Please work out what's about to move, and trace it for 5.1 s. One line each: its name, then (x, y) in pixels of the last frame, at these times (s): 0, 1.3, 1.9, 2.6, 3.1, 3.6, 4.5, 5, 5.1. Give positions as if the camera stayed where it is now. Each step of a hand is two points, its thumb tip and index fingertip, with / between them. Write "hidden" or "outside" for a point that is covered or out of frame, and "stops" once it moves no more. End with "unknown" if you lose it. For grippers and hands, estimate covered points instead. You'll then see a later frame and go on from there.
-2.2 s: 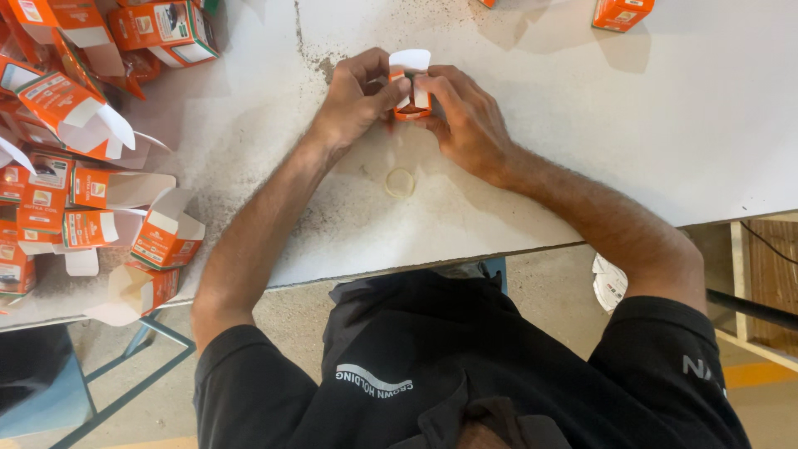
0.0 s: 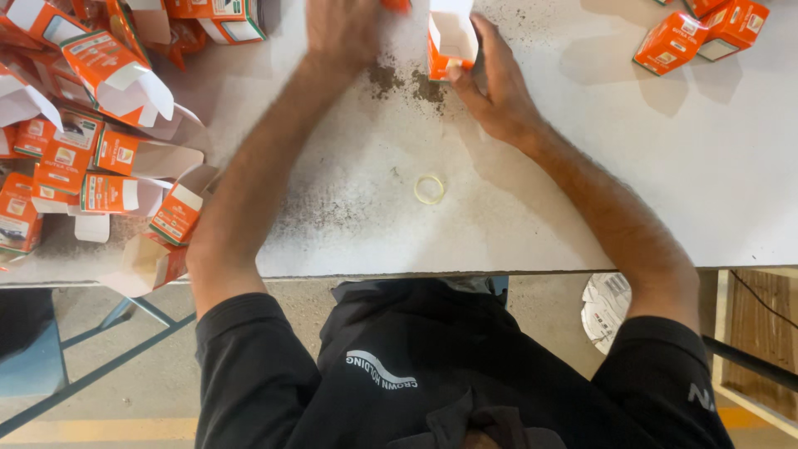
small orange carton: (450, 47) (430, 104) (433, 109) (437, 111) hidden hidden hidden hidden hidden
small orange carton: hidden hidden hidden hidden (335, 25) (437, 100) (451, 102) (457, 114) (456, 115)
orange and green plastic packet: (395, 5) (432, 99) hidden hidden hidden hidden hidden hidden hidden
left hand: (371, 19)/(378, 8) (430, 101)/(429, 92) (428, 97)/(431, 87) (436, 146)/(426, 136) (333, 56)/(329, 28) (268, 17)/outside (437, 137)/(446, 114) (442, 111)/(449, 88) (432, 114)/(420, 93)
right hand: (453, 74)/(476, 18) (435, 139)/(453, 87) (434, 137)/(448, 113) (437, 135)/(446, 93) (419, 118)/(434, 69) (442, 130)/(441, 75) (444, 133)/(449, 92) (436, 141)/(443, 96) (434, 142)/(435, 104)

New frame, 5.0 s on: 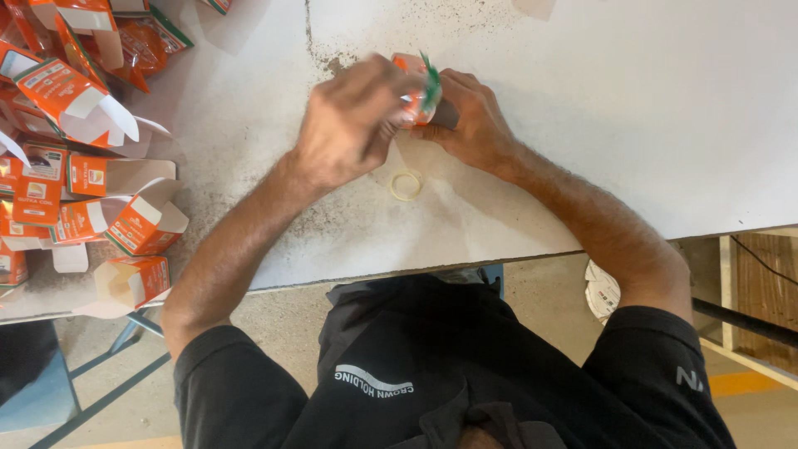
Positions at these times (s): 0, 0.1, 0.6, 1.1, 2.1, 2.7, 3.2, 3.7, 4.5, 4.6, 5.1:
small orange carton: (430, 106) (429, 107) (420, 99) (416, 87) (405, 98) (412, 97) hidden hidden hidden hidden hidden
small orange carton: hidden hidden hidden hidden hidden hidden hidden (420, 82) (419, 99) (418, 99) (405, 93)
left hand: (413, 105)/(416, 82) (401, 109)/(385, 90) (400, 114)/(403, 95) (407, 89)/(404, 58) (404, 85)/(405, 78) (418, 127)/(401, 113) unknown
right hand: (412, 135)/(414, 90) (411, 136)/(406, 98) (414, 135)/(413, 88) (408, 126)/(419, 71) (409, 120)/(418, 88) (410, 120)/(434, 78) (429, 84)/(464, 6) (411, 110)/(430, 56) (411, 126)/(415, 83) (410, 124)/(413, 79) (406, 128)/(415, 68)

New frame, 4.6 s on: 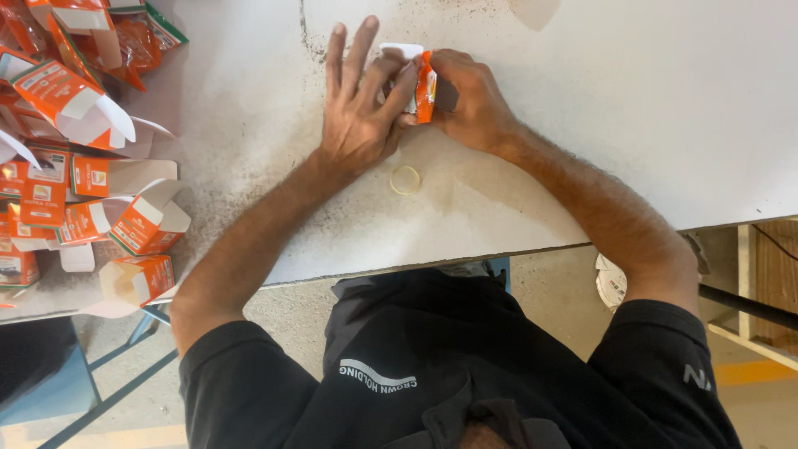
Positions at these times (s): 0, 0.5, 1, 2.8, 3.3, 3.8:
small orange carton: (419, 87) (406, 82) (401, 85) hidden hidden hidden
orange and green plastic packet: (421, 87) (411, 81) (395, 87) hidden hidden hidden
open orange carton: (137, 279) (137, 279) (137, 279) (137, 276) (207, 170) (207, 170)
left hand: (419, 106)/(413, 68) (394, 74)/(388, 56) (379, 77)/(394, 72) (175, 254)/(112, 260) (104, 37)/(35, 31) outside

